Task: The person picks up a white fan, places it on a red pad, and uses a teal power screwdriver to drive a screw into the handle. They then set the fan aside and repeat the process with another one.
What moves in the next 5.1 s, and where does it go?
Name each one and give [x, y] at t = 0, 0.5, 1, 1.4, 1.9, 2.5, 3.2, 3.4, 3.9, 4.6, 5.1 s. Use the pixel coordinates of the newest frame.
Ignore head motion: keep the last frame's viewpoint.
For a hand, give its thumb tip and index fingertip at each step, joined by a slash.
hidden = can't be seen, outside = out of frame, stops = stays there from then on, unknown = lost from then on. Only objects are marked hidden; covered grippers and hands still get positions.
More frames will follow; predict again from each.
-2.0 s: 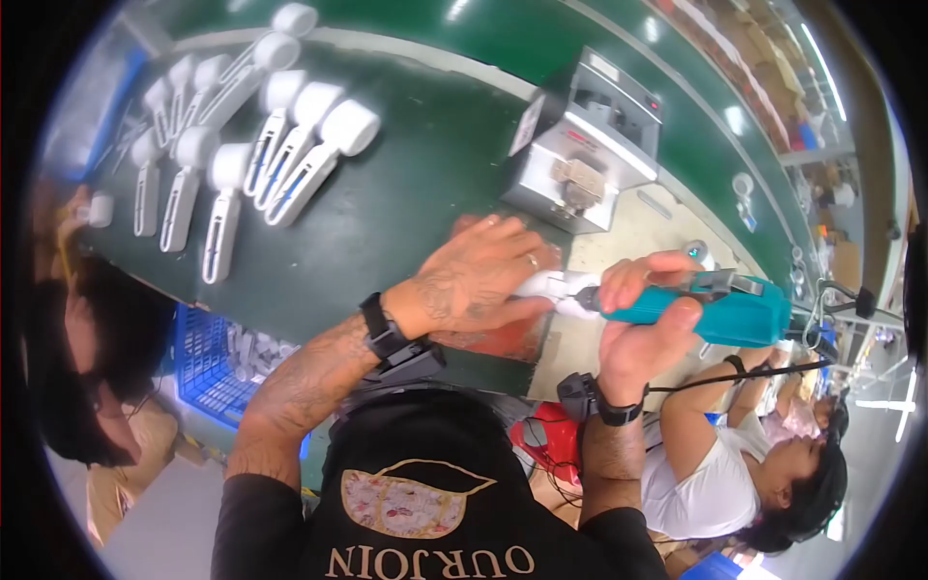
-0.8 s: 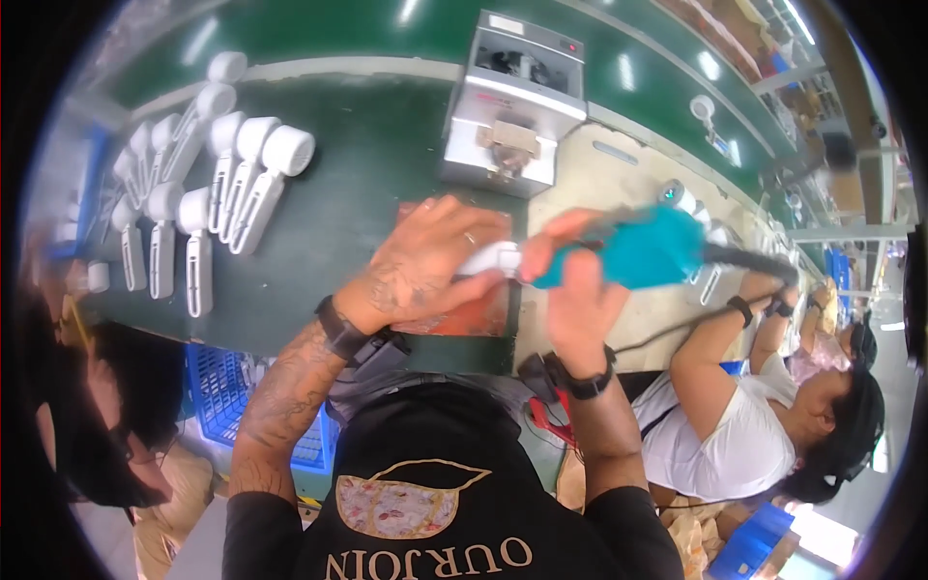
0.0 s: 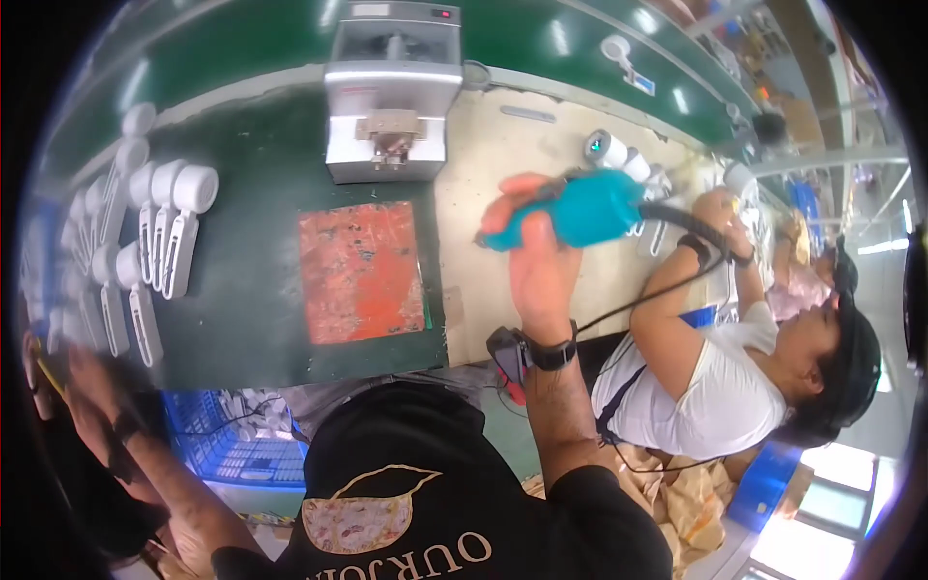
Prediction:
teal power screwdriver: [568, 213] [602, 230] [636, 344] [635, 335] [637, 277] [479, 66] [527, 153] [509, 162] [502, 132] [555, 169] [522, 204]
white handheld fan: [153, 299] [84, 319] stops
white handheld fan: [603, 157] [603, 157] [625, 184] [599, 179] [439, 256] [412, 242] [418, 242] [415, 243] [416, 242] [421, 238] [411, 243]
left hand: [87, 342]/[73, 338] [215, 233]/[229, 203] [644, 194]/[601, 171] [600, 196]/[578, 175] [436, 260]/[434, 236] [424, 265]/[430, 217] [423, 263]/[421, 225] [424, 264]/[421, 225] [426, 263]/[424, 220] [412, 251]/[425, 214] [410, 253]/[423, 215]
right hand: [535, 217]/[515, 183] [547, 231]/[549, 196] [596, 347]/[589, 299] [598, 341]/[593, 291] [650, 304]/[566, 229] [424, 60]/[421, 70] [463, 161]/[452, 143] [448, 167]/[446, 164] [445, 130]/[440, 135] [477, 170]/[463, 150] [457, 211]/[452, 198]

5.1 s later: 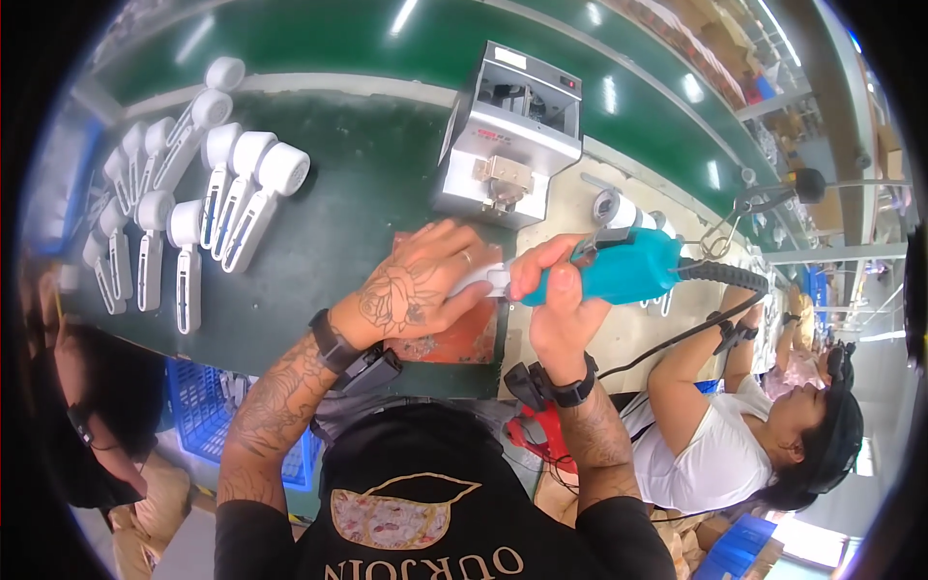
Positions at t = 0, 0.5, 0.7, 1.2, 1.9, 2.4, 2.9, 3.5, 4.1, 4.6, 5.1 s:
teal power screwdriver: [609, 271] [628, 293] [654, 355] [644, 368] [615, 352] [618, 362] [623, 394] [633, 324] [690, 294] [590, 145] [630, 238]
white handheld fan: [490, 280] [492, 277] [501, 285] [450, 282] [167, 180] [190, 127] [202, 162] stops
white handheld fan: [612, 212] [612, 212] [612, 212] [612, 212] [612, 212] [612, 212] [620, 237] [573, 277] [505, 275] [480, 285] [495, 285]
left hand: [479, 287]/[496, 254] [478, 288]/[494, 261] [481, 300]/[500, 273] [432, 300]/[431, 266] [166, 203]/[148, 184] [224, 145]/[216, 116] [620, 272]/[621, 238] [553, 288]/[580, 246] [484, 283]/[499, 252] [490, 307]/[498, 263] [485, 306]/[497, 256]
right hand: [563, 269]/[543, 251] [588, 288]/[567, 266] [625, 354]/[605, 314] [629, 373]/[610, 331] [599, 361]/[580, 316] [588, 369]/[579, 326] [576, 393]/[588, 358] [602, 317]/[600, 292] [679, 304]/[624, 240] [552, 132]/[536, 129] [590, 237]/[561, 206]

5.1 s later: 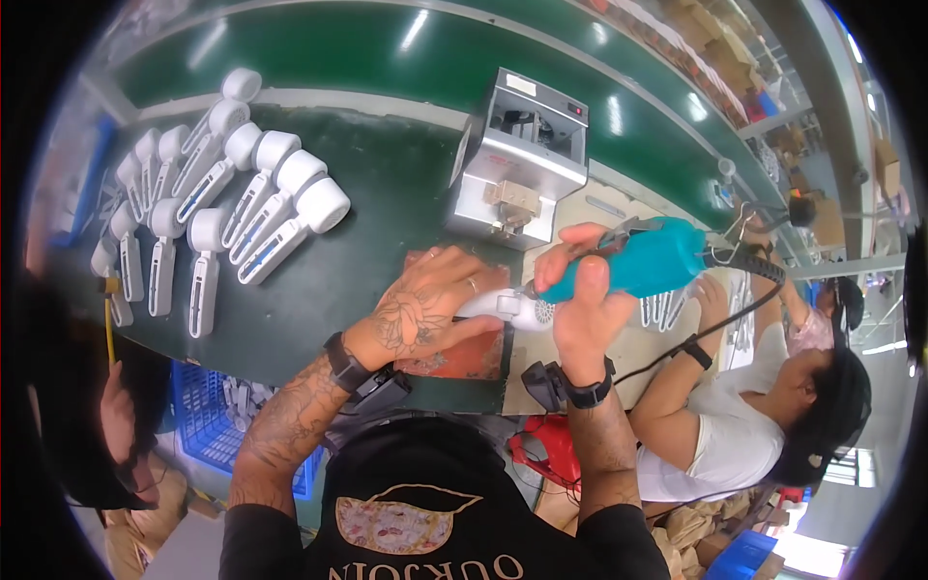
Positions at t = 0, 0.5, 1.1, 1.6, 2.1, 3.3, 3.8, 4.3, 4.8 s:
teal power screwdriver: [631, 264] [608, 266] [627, 232] [598, 195] [627, 294] [658, 382] [636, 383] [633, 421] [628, 402]
white handheld fan: [502, 306] [501, 306] [504, 303] [496, 302] [499, 301] [167, 236] [138, 254] [112, 273] [112, 273]
white handheld fan: [638, 265] [638, 265] [638, 265] [638, 265] [638, 265] [638, 265] [638, 265] [642, 272] [619, 268]
left hand: [492, 326]/[504, 278] [493, 325]/[500, 284] [495, 322]/[502, 280] [491, 316]/[499, 278] [487, 309]/[500, 276] [172, 267]/[157, 251] [138, 240]/[120, 211] [651, 288]/[621, 276] [613, 279]/[598, 261]
right hand: [594, 263]/[567, 232] [565, 263]/[548, 257] [579, 219]/[560, 205] [558, 188]/[541, 184] [593, 296]/[570, 265] [680, 393]/[640, 353] [627, 396]/[600, 355] [606, 432]/[596, 385] [603, 410]/[593, 370]

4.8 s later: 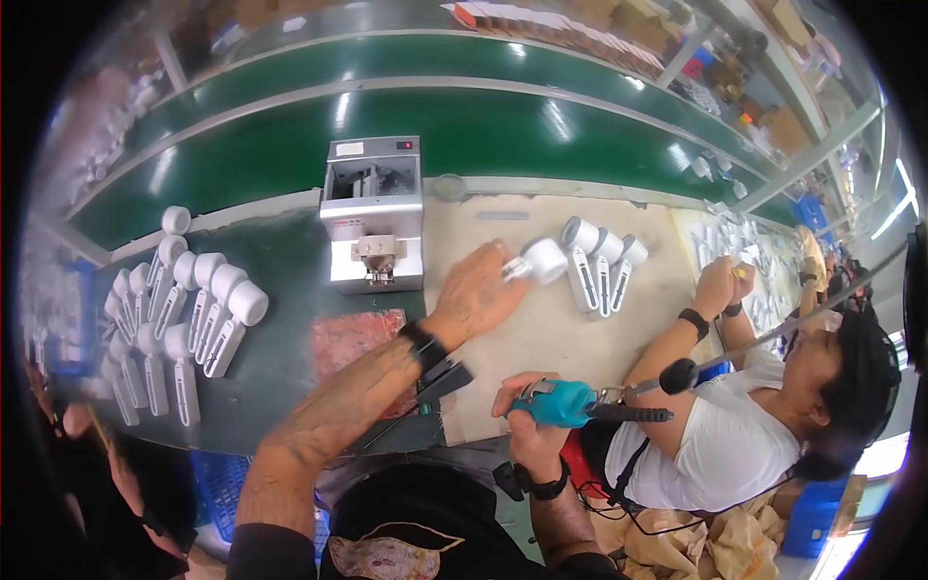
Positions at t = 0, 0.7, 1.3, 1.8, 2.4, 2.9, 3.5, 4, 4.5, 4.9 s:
teal power screwdriver: [554, 403] [481, 333] [431, 309] [405, 195] [405, 198] [447, 258] [437, 266] [433, 205] [440, 237] [450, 301]
white handheld fan: [519, 268] [390, 357] [386, 347] [377, 347] [381, 343] stops
left hand: [522, 281]/[503, 269] [395, 366]/[387, 344] [398, 360]/[390, 332] [396, 366]/[396, 321] [395, 361]/[394, 320] [400, 360]/[399, 318] [398, 361]/[393, 324] [394, 360]/[393, 318] stops
right hand: [514, 418]/[512, 379] [440, 355]/[431, 310] [394, 333]/[395, 284] [368, 198]/[370, 197] [361, 202]/[367, 199] [396, 268]/[403, 255] [391, 277]/[400, 281] [384, 209]/[386, 206] [388, 243]/[393, 242] [405, 317]/[409, 289]

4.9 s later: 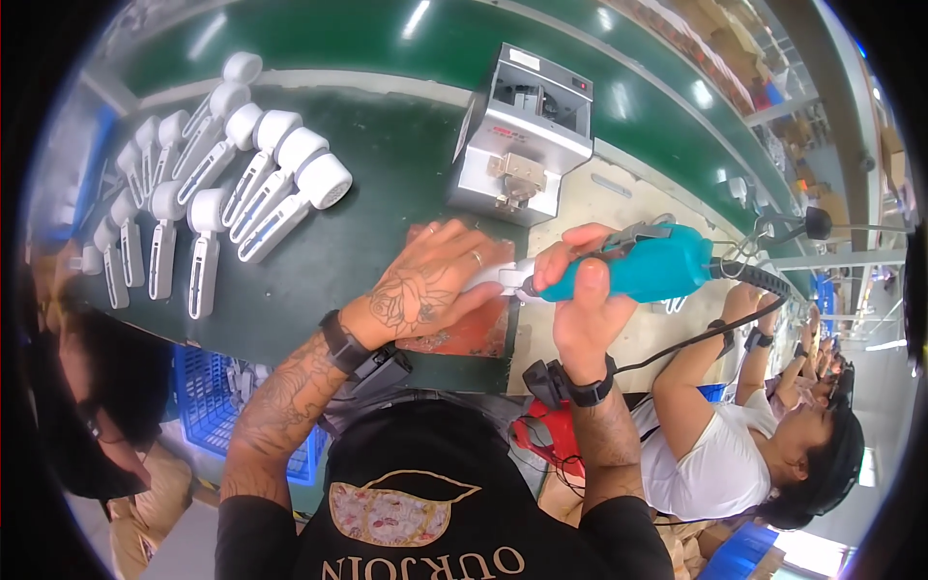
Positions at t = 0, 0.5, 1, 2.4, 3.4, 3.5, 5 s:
teal power screwdriver: [631, 268] [620, 268] [613, 263] [604, 375] [657, 390] [658, 386] [657, 301]
white handheld fan: [502, 277] [498, 278] [497, 276] hidden hidden hidden [114, 190]
white handheld fan: [662, 256] [662, 256] [662, 256] [662, 256] [652, 251] [652, 250] [514, 306]
left hand: [491, 291]/[506, 252] [488, 291]/[506, 251] [485, 288]/[504, 251] [113, 183]/[88, 164] [662, 267]/[636, 239] [661, 266]/[635, 239] [513, 318]/[524, 286]
right hand: [594, 270]/[570, 236] [581, 267]/[561, 240] [564, 259]/[550, 253] [578, 381]/[569, 339] [628, 389]/[634, 348] [630, 387]/[634, 347] [642, 309]/[601, 254]

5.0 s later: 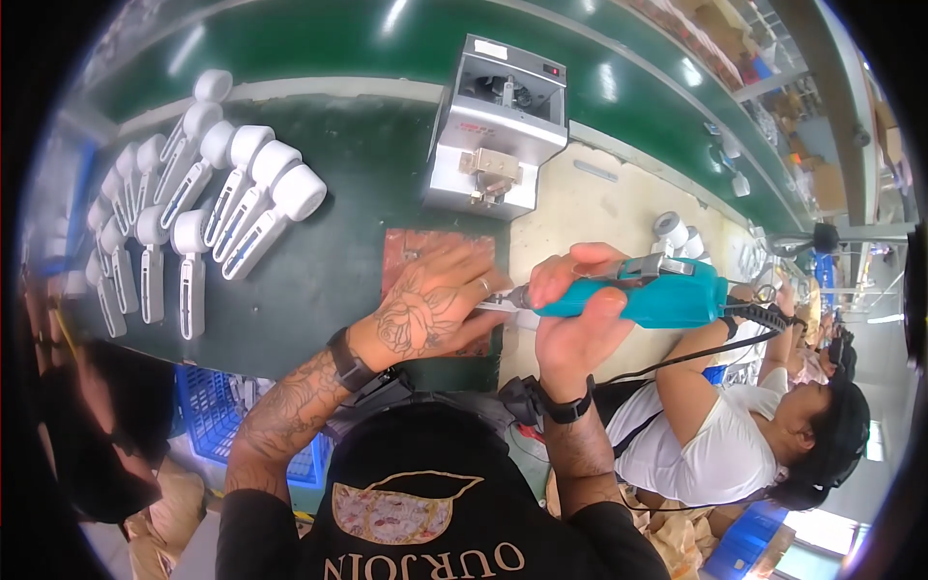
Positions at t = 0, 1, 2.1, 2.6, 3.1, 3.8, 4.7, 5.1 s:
teal power screwdriver: [638, 296] [636, 292] [572, 129] [624, 232] [615, 237] [637, 239] [598, 234] [599, 215]
white handheld fan: [496, 303] [500, 306] [477, 281] [497, 281] stops
left hand: [495, 315]/[504, 282] [495, 317]/[480, 298] [486, 301]/[486, 259] [484, 298]/[484, 262] stops
right hand: [619, 307]/[577, 247] [610, 297]/[572, 243] [528, 114]/[515, 114] [576, 222]/[554, 199] [565, 230]/[544, 215] [609, 234]/[576, 209] [544, 233]/[534, 227] [558, 205]/[538, 196]

